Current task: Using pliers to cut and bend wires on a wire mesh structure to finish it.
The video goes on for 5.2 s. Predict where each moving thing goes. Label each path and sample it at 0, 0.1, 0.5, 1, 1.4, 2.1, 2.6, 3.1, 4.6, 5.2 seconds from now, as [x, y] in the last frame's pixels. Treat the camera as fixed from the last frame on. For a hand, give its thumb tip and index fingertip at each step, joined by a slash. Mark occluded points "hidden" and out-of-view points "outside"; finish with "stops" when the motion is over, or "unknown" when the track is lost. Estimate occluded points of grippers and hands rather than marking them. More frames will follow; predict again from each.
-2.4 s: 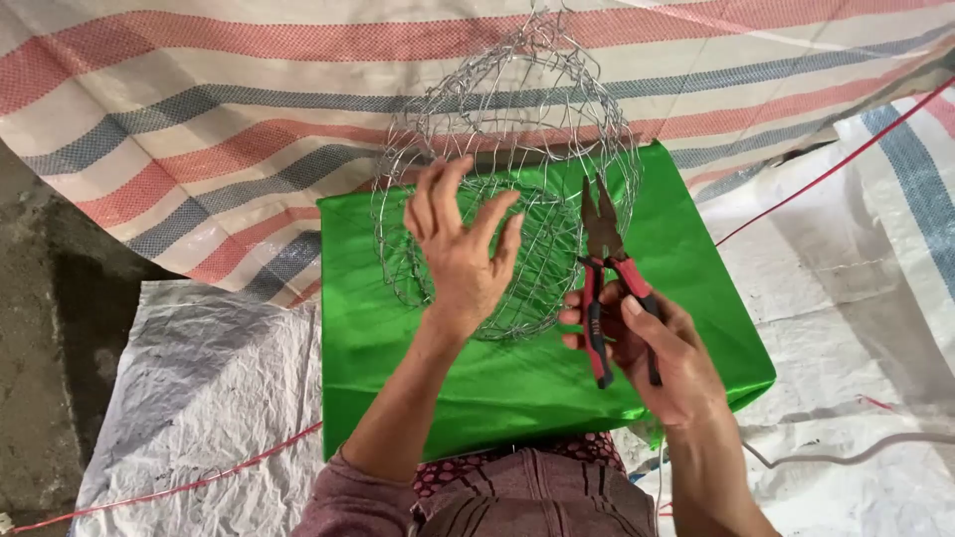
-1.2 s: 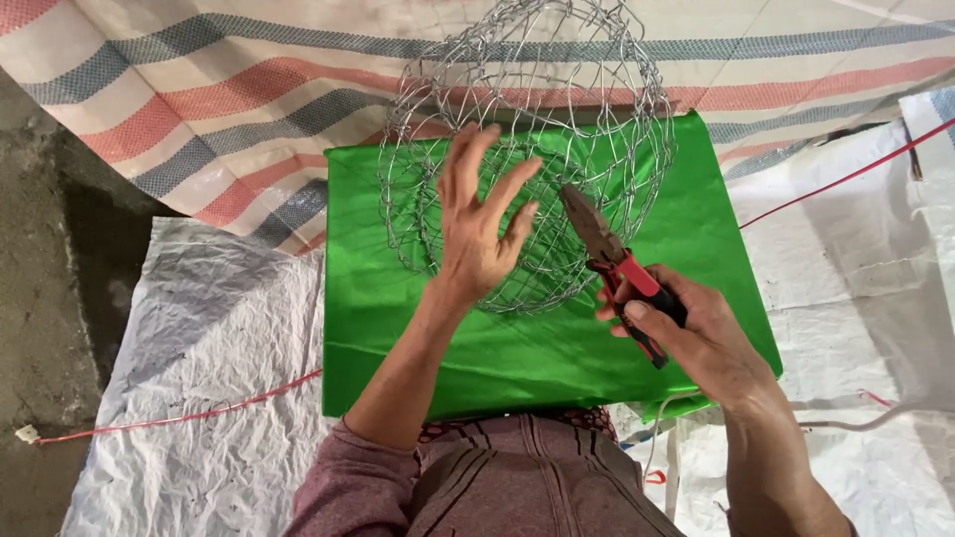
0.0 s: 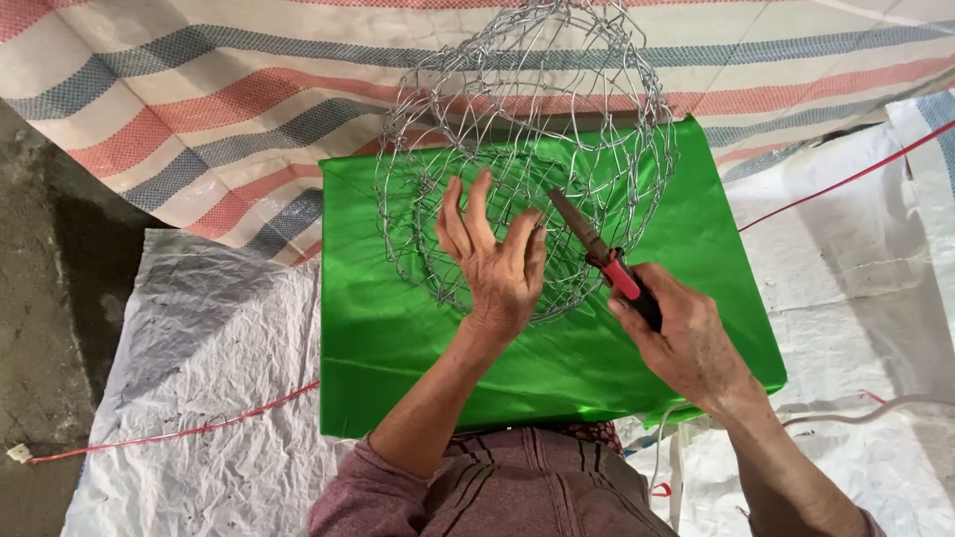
red and black pliers: [604, 258] [605, 257] [610, 267] [602, 284] [572, 266] [568, 258] [571, 255] [571, 255] [568, 252] [543, 286]
left hand: [539, 221]/[538, 213] [539, 221]/[537, 214] [540, 223]/[539, 218] [501, 232]/[492, 215] [506, 215]/[505, 202] [500, 216]/[504, 208] [499, 213]/[503, 209] [498, 212]/[502, 209] [504, 213]/[504, 217] [450, 206]/[449, 192]
right hand: [615, 304]/[622, 291] [615, 306]/[622, 294] [606, 302]/[606, 304] [611, 325]/[606, 326] [578, 310]/[586, 305] [575, 302]/[590, 286] [577, 298]/[591, 278] [577, 297]/[591, 276] [577, 296]/[589, 273] [570, 321]/[553, 321]

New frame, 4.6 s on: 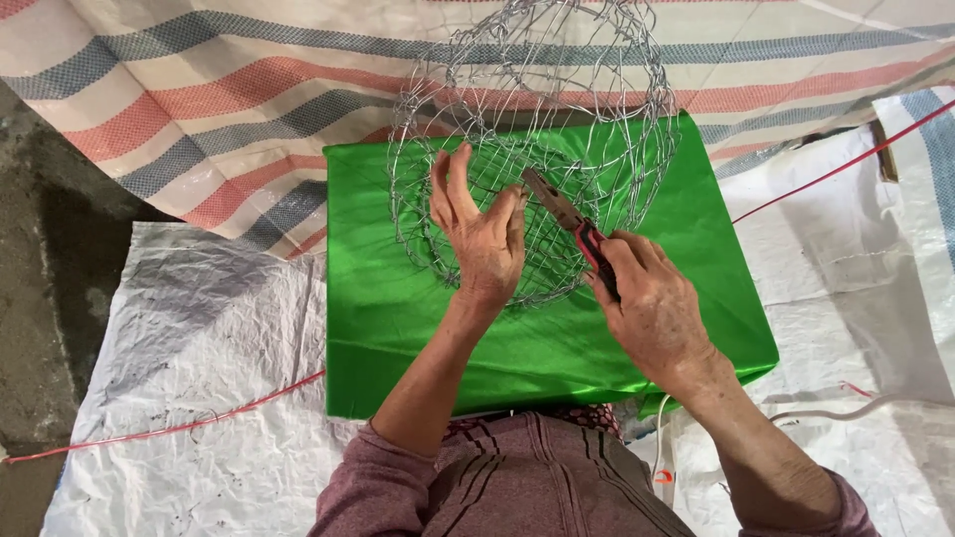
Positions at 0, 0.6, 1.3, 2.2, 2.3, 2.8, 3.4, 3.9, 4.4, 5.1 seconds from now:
red and black pliers: [583, 231] [568, 257] [525, 214] [529, 215] [529, 215] [533, 219] [513, 210] [496, 202] [495, 203] [508, 224]
silver wire mesh basket: [534, 146] [534, 138] [531, 128] [538, 132] [538, 132] [535, 131] stops
left hand: [523, 192]/[522, 196] [473, 182]/[472, 169] [476, 159]/[476, 163] [484, 171]/[477, 182] [482, 171]/[478, 181] [471, 165]/[477, 179] [447, 154]/[453, 140] [453, 141]/[456, 156] [459, 144]/[459, 161] [419, 141]/[431, 146]
right hand: [592, 274]/[604, 251] [596, 290]/[577, 292] [568, 222]/[534, 235] [552, 232]/[528, 232] [558, 224]/[534, 235] [568, 231]/[544, 243] [551, 227]/[527, 236] [529, 218]/[502, 218] [520, 216]/[490, 214] [535, 243]/[512, 255]

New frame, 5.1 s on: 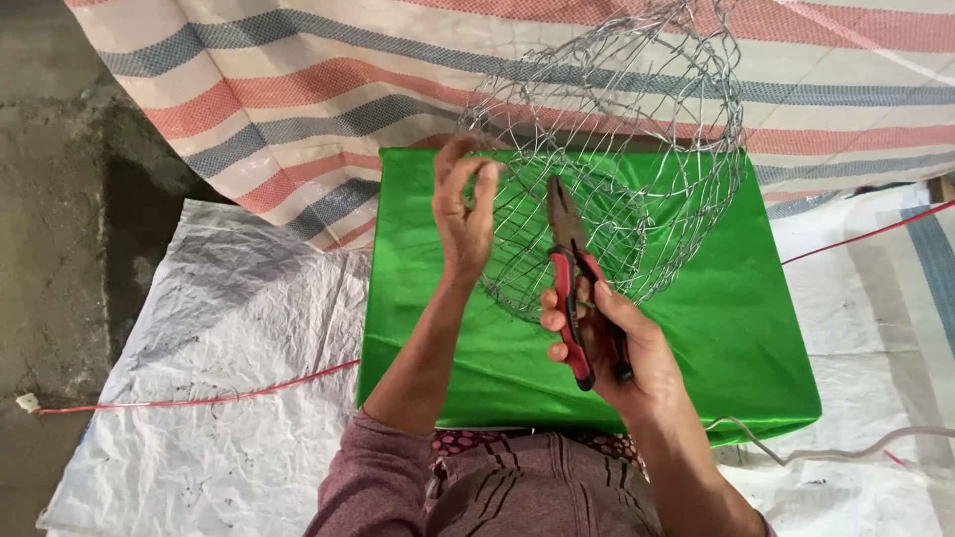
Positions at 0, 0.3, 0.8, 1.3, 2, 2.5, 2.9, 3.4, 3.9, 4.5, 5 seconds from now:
red and black pliers: [573, 257] [558, 259] [533, 226] [596, 286] [545, 293] [544, 286] [538, 280] [533, 281] [538, 280] [518, 269] [510, 257]
left hand: [489, 163]/[500, 169] [493, 168]/[498, 163] [504, 163]/[509, 145] [473, 203]/[476, 208] [494, 221]/[500, 210] [494, 218]/[500, 234] [494, 221]/[495, 238] [496, 216]/[492, 236] [477, 211]/[475, 193] [477, 186]/[485, 199] [484, 187]/[483, 202]
right hand: [600, 280]/[573, 288] [590, 280]/[568, 290] [561, 243]/[539, 251] [618, 324]/[592, 317] [579, 316]/[554, 319] [575, 302]/[551, 309] [570, 297]/[546, 304] [552, 297]/[530, 302] [566, 298]/[541, 306] [549, 285]/[523, 294] [531, 271]/[511, 275]

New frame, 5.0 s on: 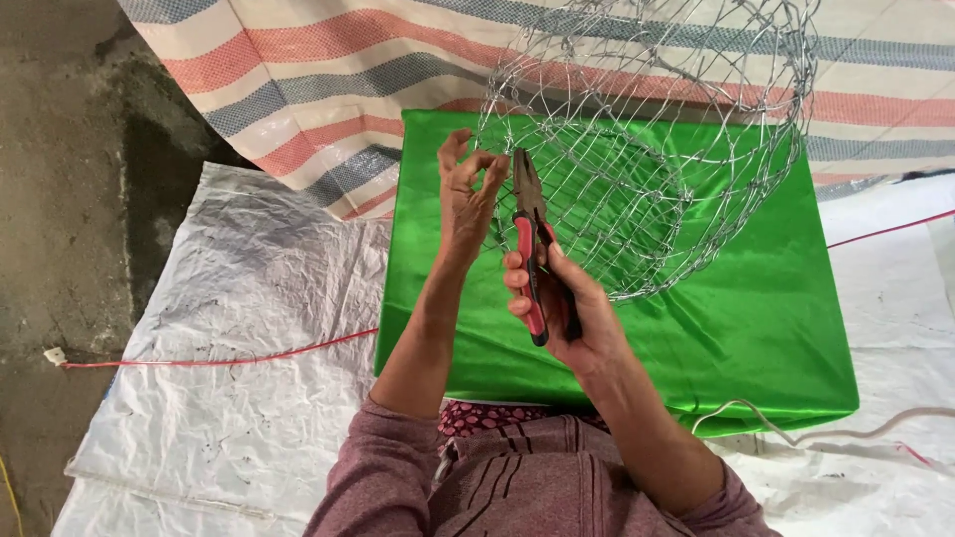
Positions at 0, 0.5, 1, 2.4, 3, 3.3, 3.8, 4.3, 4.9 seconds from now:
red and black pliers: [534, 228] [528, 248] [528, 246] [645, 363] [638, 350] [631, 347] [621, 319] [618, 324] [590, 333]
silver wire mesh basket: [646, 134] [648, 135] [655, 137] [639, 169] [639, 169] [639, 169] [629, 165] stops
left hand: [508, 153]/[506, 170] [510, 155]/[508, 161] [471, 158]/[486, 156] [583, 363]/[583, 372] [554, 321]/[558, 319] [564, 272]/[572, 259] [573, 266]/[564, 274] stops
right hand: [556, 244]/[534, 248] [558, 260]/[531, 268] [549, 267]/[531, 284] [639, 393]/[623, 388] [633, 390]/[628, 368] [630, 389]/[621, 367] [619, 361]/[622, 346] [604, 357]/[623, 344] [615, 364]/[590, 362]

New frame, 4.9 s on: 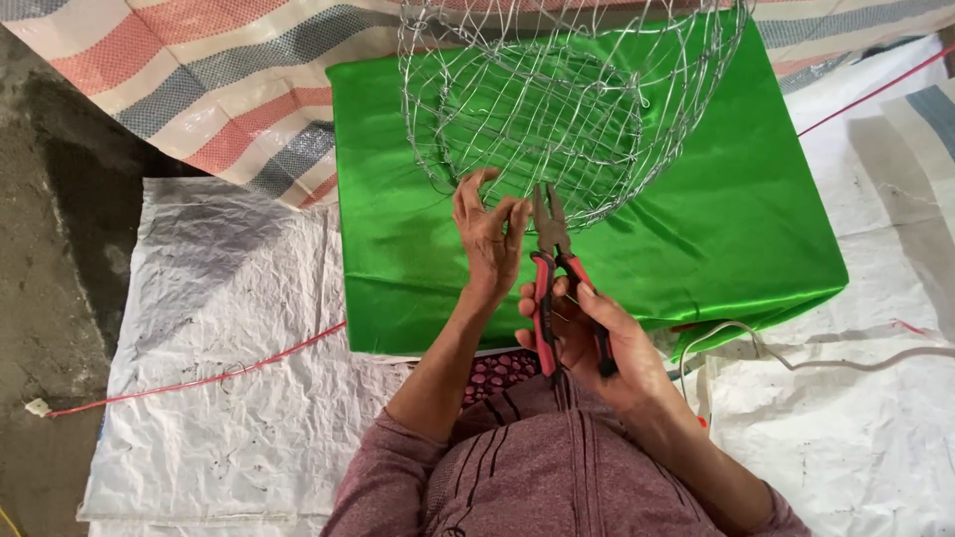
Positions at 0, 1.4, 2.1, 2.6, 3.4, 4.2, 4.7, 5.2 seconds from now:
red and black pliers: [557, 261] [550, 260] [572, 264] [568, 254] [589, 267] [596, 242] [593, 238] [585, 244]
left hand: [528, 199]/[527, 213] [527, 210]/[526, 209] [541, 204]/[531, 203] [545, 212]/[530, 206] [546, 212]/[533, 209] [531, 201]/[527, 195] stops
right hand: [587, 288]/[562, 292] [553, 284]/[545, 295] [596, 284]/[576, 293] [584, 282]/[566, 287] [614, 285]/[600, 298] [592, 282]/[594, 284] [600, 271]/[610, 272] [592, 270]/[584, 280]

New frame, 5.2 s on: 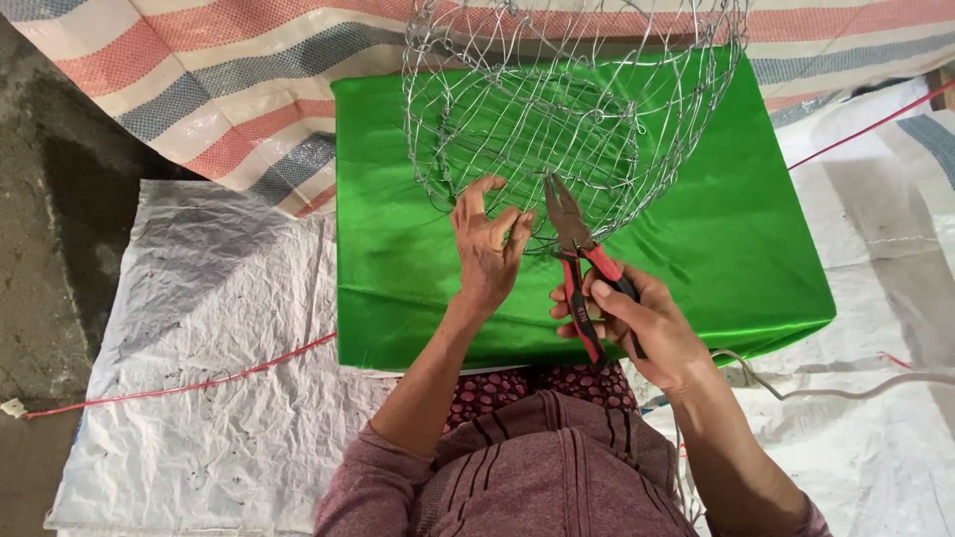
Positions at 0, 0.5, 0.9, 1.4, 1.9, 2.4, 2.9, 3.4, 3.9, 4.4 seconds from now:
red and black pliers: [580, 254] [570, 243] [557, 241] [547, 240] [551, 237] [546, 218] [541, 222] [540, 217] [546, 218] [562, 222]
silver wire mesh basket: [567, 97] [570, 89] [569, 85] [566, 88] [566, 86] [569, 81] [570, 80] [568, 76] [564, 74] [563, 66]
left hand: [533, 208]/[519, 226] [534, 209]/[520, 226] [534, 209]/[522, 223] [533, 280]/[521, 225] [525, 213]/[519, 223] [555, 238]/[533, 225] [525, 259]/[528, 235] [512, 276]/[525, 236] [545, 239]/[520, 234] [526, 210]/[520, 218]
right hand: [587, 279]/[578, 289] [591, 270]/[574, 279] [574, 269]/[560, 278] [561, 257]/[545, 273] [573, 258]/[554, 271] [557, 244]/[539, 249] [544, 253]/[534, 255] [535, 245]/[531, 251] [548, 238]/[539, 251] [566, 243]/[559, 256]

